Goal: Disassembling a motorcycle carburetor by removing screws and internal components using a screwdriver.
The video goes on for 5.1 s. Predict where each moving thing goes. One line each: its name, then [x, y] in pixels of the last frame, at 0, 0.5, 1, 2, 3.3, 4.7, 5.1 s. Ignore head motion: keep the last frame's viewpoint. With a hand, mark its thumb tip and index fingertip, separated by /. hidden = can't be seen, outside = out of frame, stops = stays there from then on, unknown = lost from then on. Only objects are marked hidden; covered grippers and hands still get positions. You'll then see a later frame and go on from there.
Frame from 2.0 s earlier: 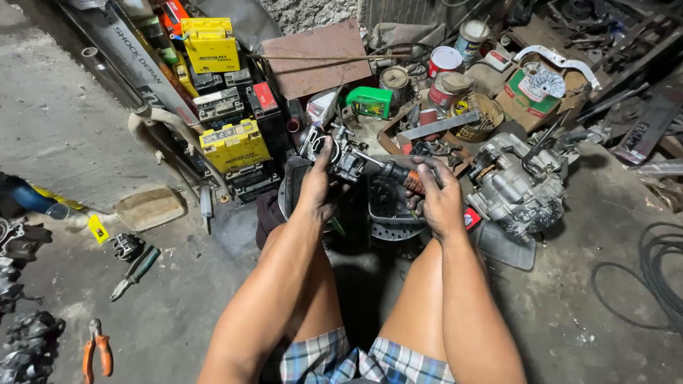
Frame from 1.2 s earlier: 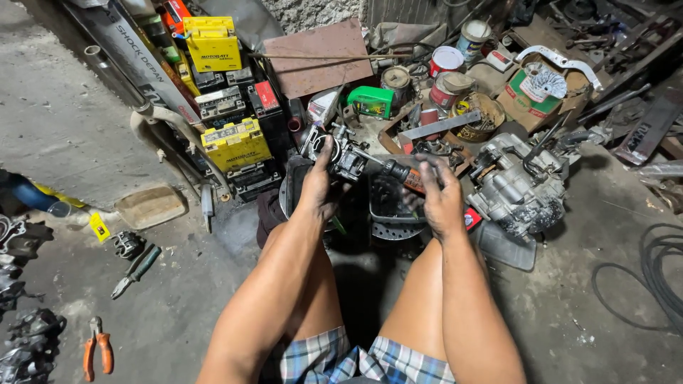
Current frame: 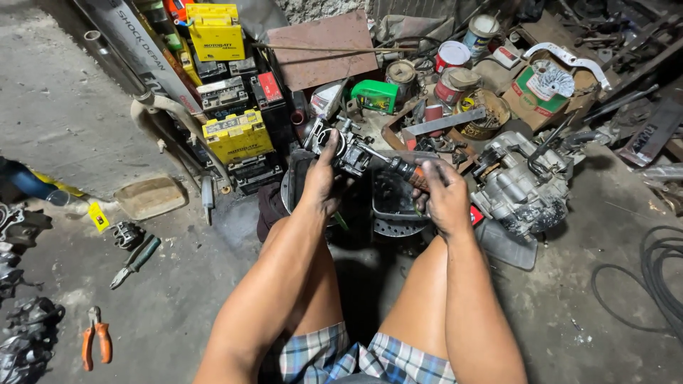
right hand: [429, 164]/[418, 162] [430, 163]/[419, 163] [409, 171]/[428, 149] [415, 170]/[431, 149] [421, 167]/[424, 153] [419, 166]/[422, 152] [408, 174]/[423, 151]

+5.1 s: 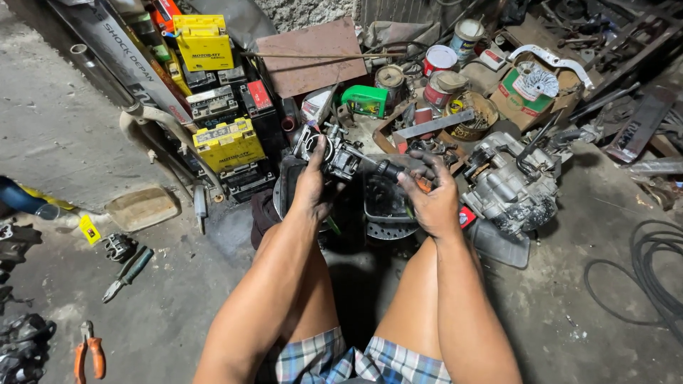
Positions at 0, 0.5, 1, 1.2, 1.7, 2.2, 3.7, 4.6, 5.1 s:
right hand: [398, 177]/[412, 154] [417, 166]/[405, 163] [398, 178]/[417, 153] [423, 162]/[406, 166] [411, 169]/[405, 166] [396, 177]/[414, 152] [397, 178]/[419, 152] [422, 163]/[421, 156] [398, 180]/[416, 153]

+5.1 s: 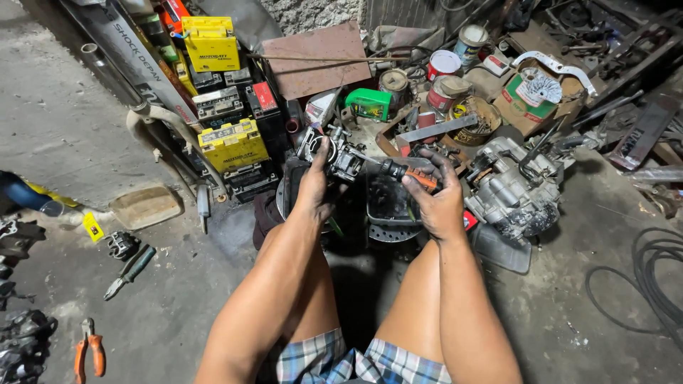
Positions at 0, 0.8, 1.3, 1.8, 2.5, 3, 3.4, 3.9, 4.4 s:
right hand: [402, 181]/[421, 155] [400, 182]/[422, 152] [402, 178]/[414, 157] [413, 173]/[415, 159] [414, 173]/[420, 156] [407, 179]/[419, 157] [414, 174]/[419, 157] [413, 172]/[418, 158] [405, 178]/[422, 154]

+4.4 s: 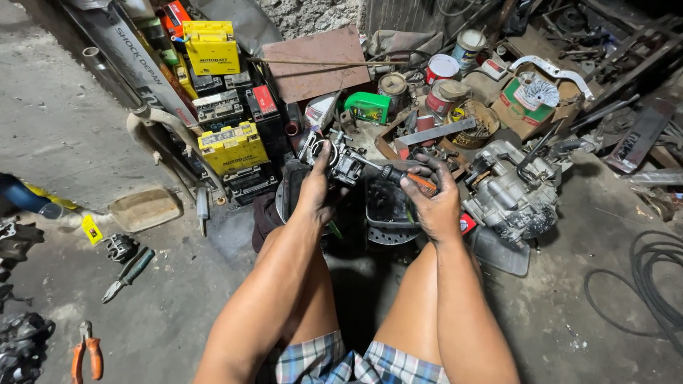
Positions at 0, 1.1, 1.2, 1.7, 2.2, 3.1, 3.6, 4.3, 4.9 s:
right hand: [402, 181]/[420, 157] [411, 179]/[418, 158] [407, 181]/[425, 154] [413, 174]/[411, 165] [414, 174]/[421, 160] [424, 167]/[416, 157] [405, 179]/[425, 153] stops

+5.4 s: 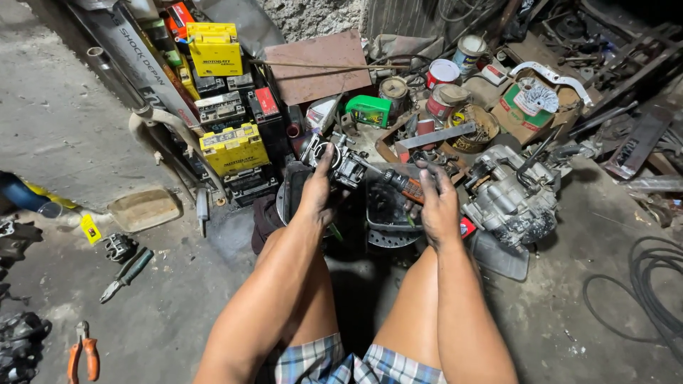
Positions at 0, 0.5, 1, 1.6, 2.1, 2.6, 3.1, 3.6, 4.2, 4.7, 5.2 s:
right hand: [423, 175]/[418, 165] [409, 177]/[424, 160] [400, 185]/[415, 163] [409, 182]/[422, 161] [425, 170]/[413, 166] [406, 181]/[417, 163] [405, 184]/[423, 158] [401, 189]/[423, 158] [406, 185]/[428, 154] [415, 177]/[424, 157] [428, 173]/[418, 165]

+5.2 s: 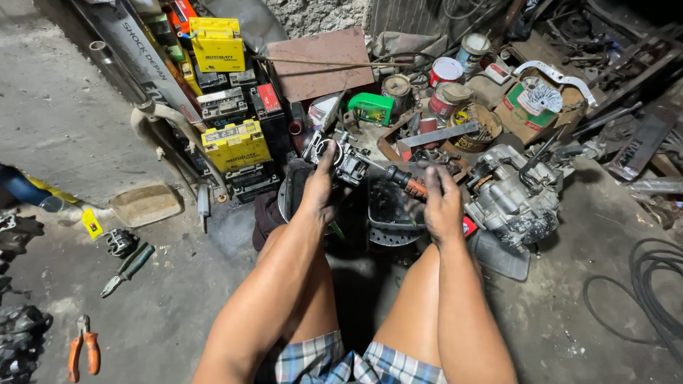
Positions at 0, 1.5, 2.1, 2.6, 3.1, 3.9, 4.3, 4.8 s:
metal carburetor: [338, 158] [334, 157] [335, 157] [335, 158] [341, 163] [352, 169] stops
screwdriver with orange and black handle: [397, 175] [396, 173] [392, 178] [396, 178] [399, 161] [398, 175] [398, 172] [390, 175]
left hand: [333, 141]/[336, 158] [328, 146]/[331, 158] [329, 147]/[330, 161] [330, 148]/[333, 164] [335, 150]/[333, 167] [363, 159]/[347, 169] [366, 161]/[344, 170] [368, 162]/[337, 171]
right hand: [430, 172]/[420, 164] [408, 180]/[422, 160] [396, 190]/[403, 171] [402, 189]/[410, 169] [416, 169]/[405, 174] [375, 176]/[380, 171] [380, 181]/[383, 177] [378, 182]/[386, 182]

